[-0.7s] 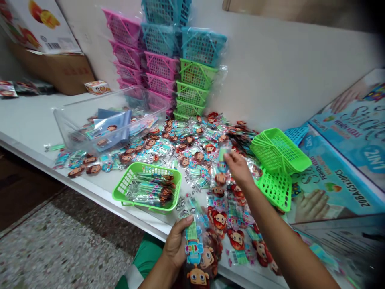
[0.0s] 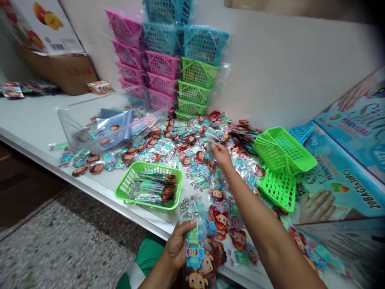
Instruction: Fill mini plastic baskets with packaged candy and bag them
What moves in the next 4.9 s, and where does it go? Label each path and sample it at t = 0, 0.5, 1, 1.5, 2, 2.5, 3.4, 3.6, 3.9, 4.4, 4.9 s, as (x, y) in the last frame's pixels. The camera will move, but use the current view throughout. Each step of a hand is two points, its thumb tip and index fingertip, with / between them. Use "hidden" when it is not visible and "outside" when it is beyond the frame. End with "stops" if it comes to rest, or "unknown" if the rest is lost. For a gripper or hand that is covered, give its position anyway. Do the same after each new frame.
thick bunch of candy packets: (201, 251) (202, 253) (200, 256) (200, 249) (198, 252) (201, 249) (201, 256) (200, 257) (202, 252) (199, 259) (201, 257)
cartoon candy packet: hidden hidden hidden hidden hidden hidden (197, 169) (197, 166) (222, 213) hidden hidden
right hand: (211, 147)/(207, 149) (213, 202)/(211, 209) (224, 177)/(224, 176) (207, 207)/(213, 221) (209, 161)/(206, 162) (209, 209)/(207, 210) (194, 174)/(192, 173) (202, 163)/(198, 162) (218, 199)/(217, 207) (198, 177)/(199, 179) (215, 203)/(213, 210)

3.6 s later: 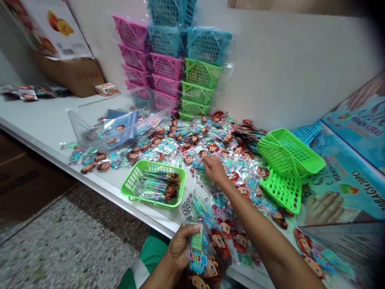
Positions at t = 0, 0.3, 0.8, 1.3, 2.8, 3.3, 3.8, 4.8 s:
thick bunch of candy packets: (202, 253) (204, 248) (201, 255) (203, 253) (195, 273) (197, 255) (193, 263) (193, 285)
cartoon candy packet: (200, 165) (224, 211) hidden hidden hidden hidden hidden hidden
left hand: (200, 226)/(205, 218) (200, 222)/(207, 215) (203, 234)/(207, 215) (202, 225)/(207, 213) unknown
right hand: (205, 162)/(201, 161) (220, 198)/(220, 205) (201, 176)/(202, 178) (217, 201)/(215, 208) (198, 286)/(209, 242) (202, 166)/(195, 162) (215, 178)/(210, 172) (203, 268)/(216, 232)

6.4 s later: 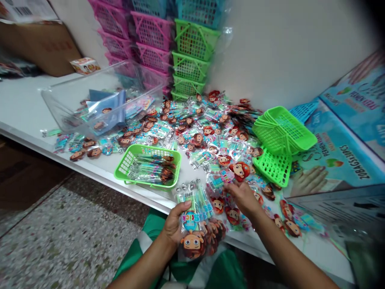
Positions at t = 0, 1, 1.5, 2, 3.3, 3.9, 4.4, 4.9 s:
thick bunch of candy packets: (196, 221) (193, 220) (191, 220) hidden (199, 226) (196, 234) (193, 232) (193, 227)
red-haired cartoon candy packet: (229, 177) (218, 213) (221, 216) hidden hidden hidden hidden hidden
cartoon candy packet: hidden (200, 157) (201, 159) (212, 209) hidden hidden hidden hidden
red-haired cartoon candy packet: hidden hidden hidden hidden (216, 156) (224, 204) hidden hidden
right hand: (225, 183)/(224, 190) (224, 201)/(213, 190) (206, 160)/(203, 157) (212, 190)/(216, 203) (222, 141)/(222, 144) (221, 184)/(220, 189) (198, 162)/(196, 160) (190, 149)/(188, 147)

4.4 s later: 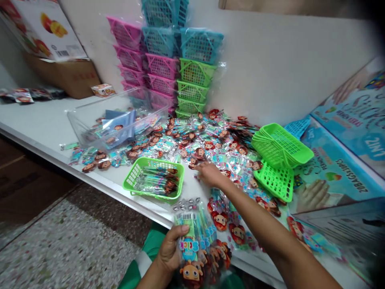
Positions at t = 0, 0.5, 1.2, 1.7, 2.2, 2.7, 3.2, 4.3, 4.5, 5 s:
thick bunch of candy packets: (196, 245) (196, 239) (198, 237) (201, 250) (204, 276) (198, 279) (194, 208) (145, 179) stops
brown-haired cartoon candy packet: hidden (190, 162) (205, 182) (204, 250) hidden hidden hidden hidden hidden hidden
left hand: (189, 227)/(198, 220) (190, 226)/(198, 212) (193, 220)/(201, 215) (197, 225)/(206, 227) (205, 253)/(203, 228) (199, 256)/(197, 229) (141, 198)/(131, 184) (126, 178)/(132, 171) (137, 184)/(130, 172) (127, 181)/(130, 172)
right hand: (200, 174)/(198, 172) (192, 161)/(191, 160) (211, 182)/(202, 182) (218, 268)/(204, 263) (200, 269)/(213, 221) (192, 273)/(191, 244) (187, 201)/(184, 189) (156, 186)/(143, 164) (158, 192)/(143, 167) (154, 192)/(142, 168)

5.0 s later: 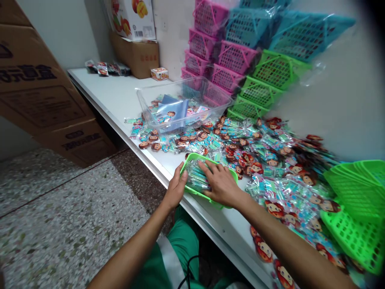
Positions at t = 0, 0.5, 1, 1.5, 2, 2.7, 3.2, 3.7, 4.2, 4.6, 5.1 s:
thick bunch of candy packets: (200, 176) (199, 173) (196, 173) (198, 174) (199, 175) (204, 176) (211, 176) (213, 181) (216, 179) (222, 181) (219, 182)
green mini basket with candy: (208, 179) (209, 177) (208, 175) (209, 175) (211, 176) (216, 179) (217, 179) (217, 179) (218, 179) (219, 180) (215, 181)
left hand: (186, 172)/(185, 162) (190, 177)/(185, 163) (197, 181)/(185, 162) (192, 172)/(187, 161) (193, 169)/(190, 159) (197, 169)/(197, 161) (200, 170)/(195, 159) (208, 176)/(213, 169) (218, 178)/(218, 164) (222, 211)/(225, 171) (207, 195)/(227, 177)
right hand: (204, 190)/(199, 162) (210, 182)/(202, 161) (202, 181)/(202, 163) (203, 174)/(203, 162) (205, 172)/(204, 162) (202, 171)/(204, 160) (204, 172)/(204, 163) (220, 170)/(216, 155) (220, 174)/(216, 165) (227, 152)/(229, 140) (221, 150)/(217, 145)

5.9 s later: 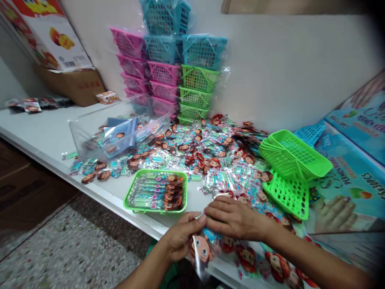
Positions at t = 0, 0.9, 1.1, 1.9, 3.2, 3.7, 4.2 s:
small bunch of candy packets: (202, 245) (220, 232) (210, 239) (204, 233) (203, 233) (210, 228) (207, 223)
left hand: (201, 209)/(210, 218) (211, 227)/(215, 211) (217, 225)/(221, 221) (195, 206)/(210, 216) (210, 216)/(210, 220) (209, 206)/(211, 206) (208, 203)/(209, 205)
right hand: (218, 219)/(202, 220) (219, 207)/(213, 202) (202, 182)/(199, 187) (215, 238)/(199, 232) (231, 173)/(233, 176) (215, 169)/(217, 171) (223, 143)/(224, 142)

